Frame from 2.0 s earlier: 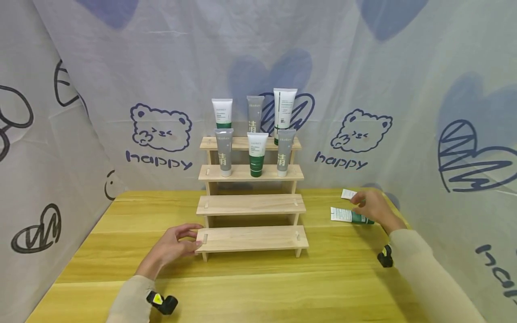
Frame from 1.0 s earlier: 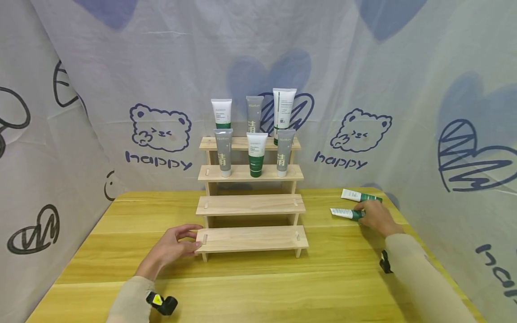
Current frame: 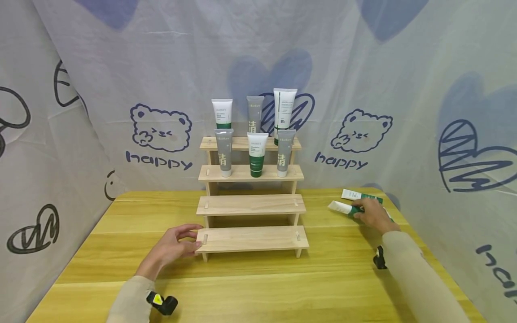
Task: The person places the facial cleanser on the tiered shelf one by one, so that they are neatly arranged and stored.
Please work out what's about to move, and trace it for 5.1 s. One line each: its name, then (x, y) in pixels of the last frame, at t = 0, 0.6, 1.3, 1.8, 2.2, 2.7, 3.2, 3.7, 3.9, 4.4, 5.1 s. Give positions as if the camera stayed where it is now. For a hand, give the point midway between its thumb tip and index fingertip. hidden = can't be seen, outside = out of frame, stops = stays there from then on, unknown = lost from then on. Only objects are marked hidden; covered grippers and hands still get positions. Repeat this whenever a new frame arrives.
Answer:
white and green cleanser tube: (348, 209) (346, 196) (336, 190) (332, 185) (329, 183) (323, 182) (314, 181) (305, 181) (301, 180) (292, 181) (276, 183)
right hand: (346, 208) (345, 197) (334, 190) (331, 186) (329, 185) (322, 184) (314, 183) (304, 183) (300, 183) (291, 183) (276, 185)

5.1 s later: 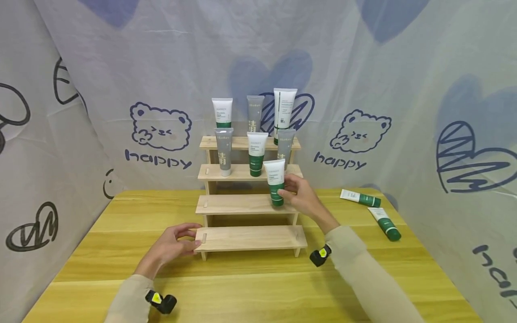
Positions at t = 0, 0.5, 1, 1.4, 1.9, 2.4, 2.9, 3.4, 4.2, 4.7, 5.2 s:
white and green cleanser tube: (275, 183) (260, 186) (249, 187) (244, 188) stops
white and green cleanser tube: (385, 223) (385, 223) (385, 223) (385, 223) (385, 223) (385, 223) (385, 223) (385, 223) (384, 223) (382, 222) (374, 216)
right hand: (275, 184) (260, 187) (249, 188) (245, 188) (242, 188) (255, 188) (320, 189) (359, 201) (382, 218) (379, 222) (371, 217)

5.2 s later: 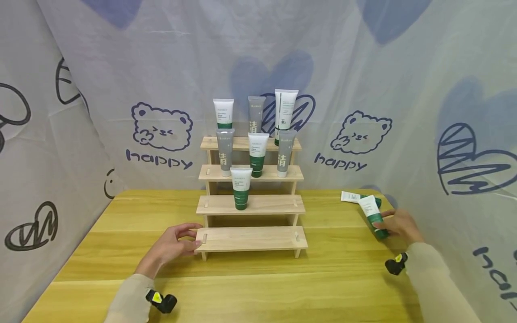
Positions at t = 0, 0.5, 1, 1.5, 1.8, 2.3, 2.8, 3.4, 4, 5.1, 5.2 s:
white and green cleanser tube: (374, 217) (362, 209) (354, 206) (341, 201) (332, 197) (317, 190) (304, 186) (292, 186) (285, 187) (274, 188) (274, 188)
right hand: (371, 218) (359, 211) (351, 208) (338, 204) (329, 201) (315, 192) (302, 190) (289, 189) (283, 189) (272, 191) (271, 191)

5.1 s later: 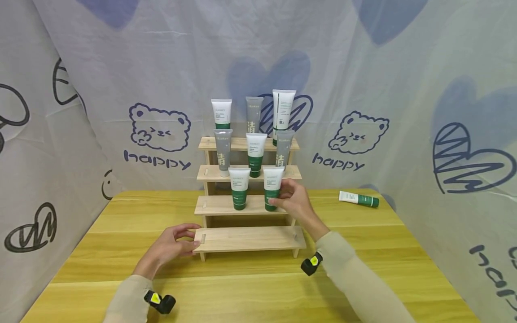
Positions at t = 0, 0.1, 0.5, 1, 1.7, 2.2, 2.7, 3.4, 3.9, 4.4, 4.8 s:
white and green cleanser tube: (359, 199) (359, 199) (359, 199) (359, 199) (359, 199) (357, 197) (354, 201) (350, 199) (342, 193) (336, 190) (328, 190)
right hand: (270, 191) (270, 191) (268, 191) (269, 191) (334, 193) (355, 197) (354, 202) (350, 203) (341, 197) (334, 193) (326, 195)

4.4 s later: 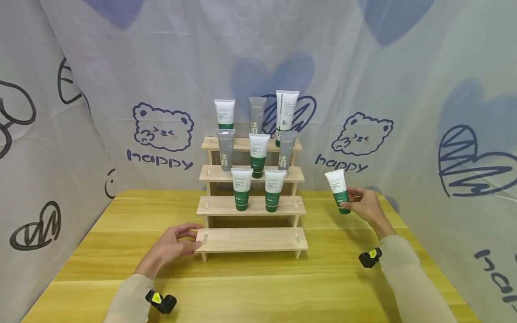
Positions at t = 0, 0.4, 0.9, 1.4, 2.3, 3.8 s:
white and green cleanser tube: (339, 192) (331, 192) (323, 198) (314, 205) (281, 218) (258, 225)
right hand: (337, 195) (329, 196) (321, 201) (311, 208) (281, 220) (258, 227)

